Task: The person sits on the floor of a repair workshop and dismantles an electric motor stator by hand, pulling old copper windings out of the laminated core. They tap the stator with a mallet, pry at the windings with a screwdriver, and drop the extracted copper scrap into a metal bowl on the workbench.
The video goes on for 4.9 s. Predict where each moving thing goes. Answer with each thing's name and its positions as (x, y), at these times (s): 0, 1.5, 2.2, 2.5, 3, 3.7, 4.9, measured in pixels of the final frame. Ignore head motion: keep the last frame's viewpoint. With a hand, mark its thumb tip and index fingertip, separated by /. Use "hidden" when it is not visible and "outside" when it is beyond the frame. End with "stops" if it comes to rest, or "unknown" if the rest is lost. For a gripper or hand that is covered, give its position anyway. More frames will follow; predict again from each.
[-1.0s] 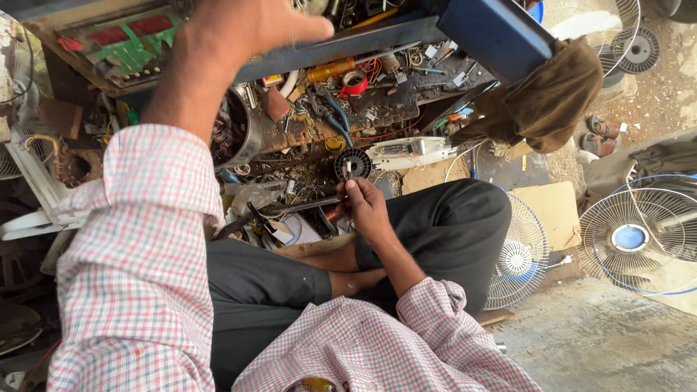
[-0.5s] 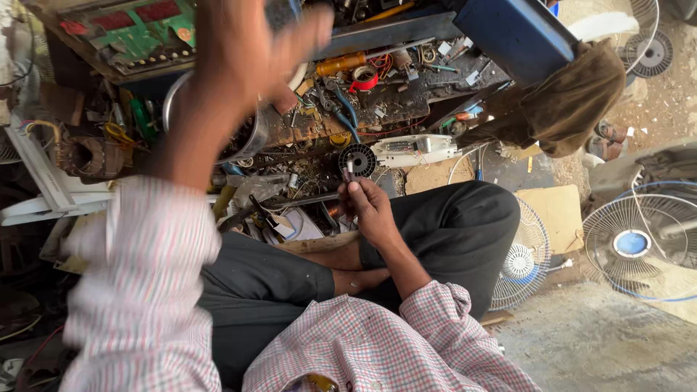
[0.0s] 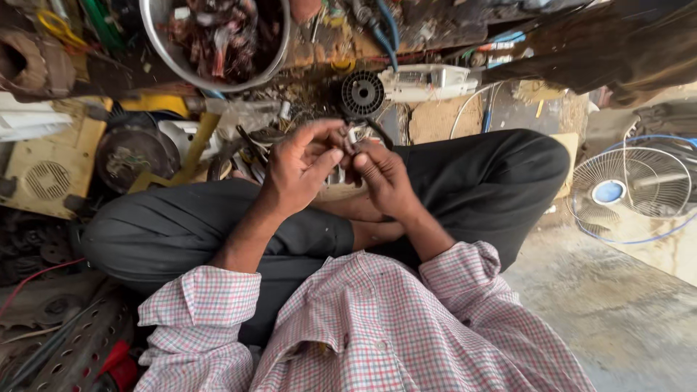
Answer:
small bundle of copper winding wire: (348, 145) (347, 173) (353, 165) (356, 150) (380, 115) (371, 119) (385, 101)
left hand: (337, 155)/(337, 126) (342, 163)/(337, 160) (344, 166)/(346, 157) (342, 153)/(345, 149) (327, 141)/(333, 128) (346, 156)/(351, 145) (499, 234)/(518, 221)
right hand: (358, 159)/(347, 164) (357, 180)/(360, 179) (359, 171)/(363, 169) (364, 153)/(360, 167) (390, 122)/(380, 137) (388, 121)/(378, 138) (398, 107)/(385, 118)

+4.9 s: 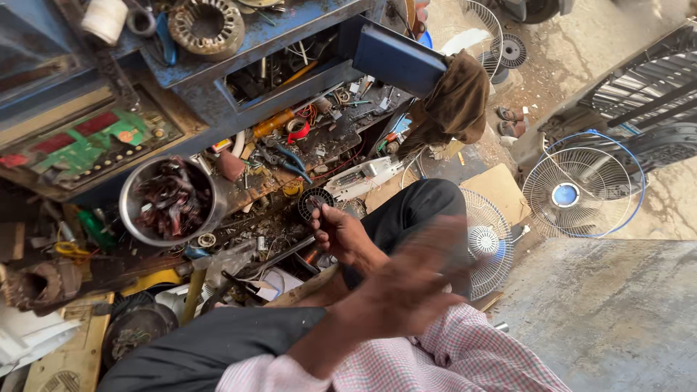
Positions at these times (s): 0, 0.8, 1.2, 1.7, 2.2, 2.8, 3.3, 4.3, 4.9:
small bundle of copper winding wire: (316, 205) (310, 249) (307, 244) (316, 225) (328, 204) (310, 219) (299, 235) (308, 220) (310, 217)
left hand: (423, 261)/(431, 245) (295, 263)/(290, 245) (300, 259)/(289, 240) (297, 255)/(286, 233) (276, 250)/(274, 237) (285, 250)/(277, 237) (298, 243)/(296, 226) (301, 208)/(299, 196) (213, 241)/(211, 235)
right hand: (328, 205)/(321, 216) (340, 214)/(335, 232) (338, 215)/(333, 229) (337, 223)/(331, 241) (344, 206)/(337, 222) (326, 220)/(322, 237) (311, 239)/(306, 255) (320, 224)/(307, 236) (324, 222)/(312, 240)

